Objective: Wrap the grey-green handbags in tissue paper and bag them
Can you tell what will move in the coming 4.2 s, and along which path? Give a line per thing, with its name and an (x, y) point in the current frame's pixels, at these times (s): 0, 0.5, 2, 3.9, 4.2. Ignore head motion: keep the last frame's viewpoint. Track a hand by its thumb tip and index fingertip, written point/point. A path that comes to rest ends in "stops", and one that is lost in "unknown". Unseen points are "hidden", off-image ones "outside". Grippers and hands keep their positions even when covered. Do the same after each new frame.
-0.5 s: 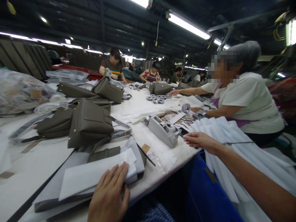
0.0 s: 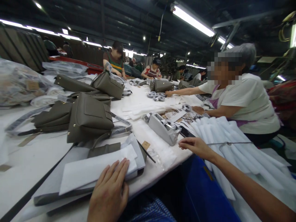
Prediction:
grey-green handbag with white tissue padding: (94, 170) (94, 170) (94, 170) (118, 156) (118, 153)
narrow white tissue strip: (132, 154) (132, 154) (128, 144) (135, 146) (134, 142)
small piece of clear tape: (178, 144) (124, 153) hidden hidden hidden
left hand: (122, 181)/(129, 161) (120, 182)/(129, 162) (119, 187)/(129, 163) (95, 181)/(98, 166) (96, 182)/(95, 163)
right hand: (179, 145)/(179, 145) (130, 157)/(130, 157) (123, 140)/(122, 139) unknown

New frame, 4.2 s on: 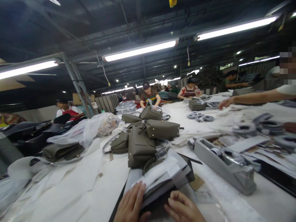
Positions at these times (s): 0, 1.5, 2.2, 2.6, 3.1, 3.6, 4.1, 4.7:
grey-green handbag with white tissue padding: (161, 180) (156, 170) (156, 168) (155, 158) (156, 144) (168, 167) (169, 183) (168, 189)
narrow white tissue strip: (176, 171) (169, 158) (170, 157) (167, 150) (166, 140) (184, 164) (188, 178) (188, 182)
left hand: (145, 207)/(143, 186) (137, 189)/(135, 172) (137, 190)/(135, 173) (138, 175)/(137, 162) (143, 155)/(145, 145) (145, 176)/(149, 164) (148, 201)/(154, 190) outside/(162, 213)
right hand: (168, 200)/(172, 200) (197, 175)/(193, 167) (171, 203)/(169, 192) (152, 190)/(152, 173) (151, 186)/(150, 171) (153, 193)/(146, 181) (171, 220)/(170, 217) outside/(161, 213)

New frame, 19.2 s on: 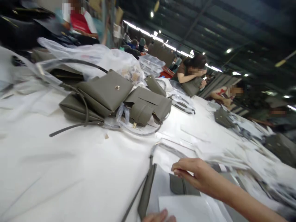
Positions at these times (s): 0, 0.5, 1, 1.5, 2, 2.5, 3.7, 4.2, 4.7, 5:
grey-green handbag with white tissue padding: (180, 200) (191, 217) (197, 221) outside outside outside outside outside outside outside
narrow white tissue strip: hidden hidden hidden hidden hidden (163, 168) outside outside outside outside
right hand: (175, 173)/(173, 176) outside/(197, 220) outside/(194, 216) outside/(196, 220) outside (163, 160)/(165, 161) outside outside (174, 201)/(170, 197) outside

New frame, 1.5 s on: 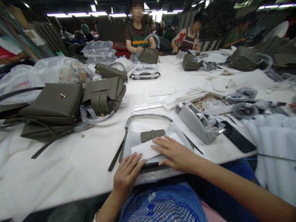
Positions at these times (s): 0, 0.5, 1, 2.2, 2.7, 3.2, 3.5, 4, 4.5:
grey-green handbag with white tissue padding: (154, 147) (154, 148) (151, 150) (158, 149) (158, 150) (158, 148) (158, 149) (161, 146) (163, 146)
narrow white tissue strip: hidden hidden (137, 131) (149, 162) (149, 163) (149, 158) stops
left hand: (138, 167)/(144, 161) (139, 168)/(144, 158) (143, 171)/(149, 161) (152, 172)/(149, 164) (146, 173)/(153, 163) (144, 175)/(154, 163) (144, 173)/(155, 163) (147, 168)/(154, 157) (149, 169)/(154, 159)
right hand: (160, 164)/(152, 146) (158, 167)/(150, 159) (133, 127)/(137, 126) (158, 169)/(151, 172) (155, 161)/(150, 160) (141, 145)/(141, 145) (160, 160)/(153, 157) (161, 183)/(153, 176) (166, 188)/(157, 184)

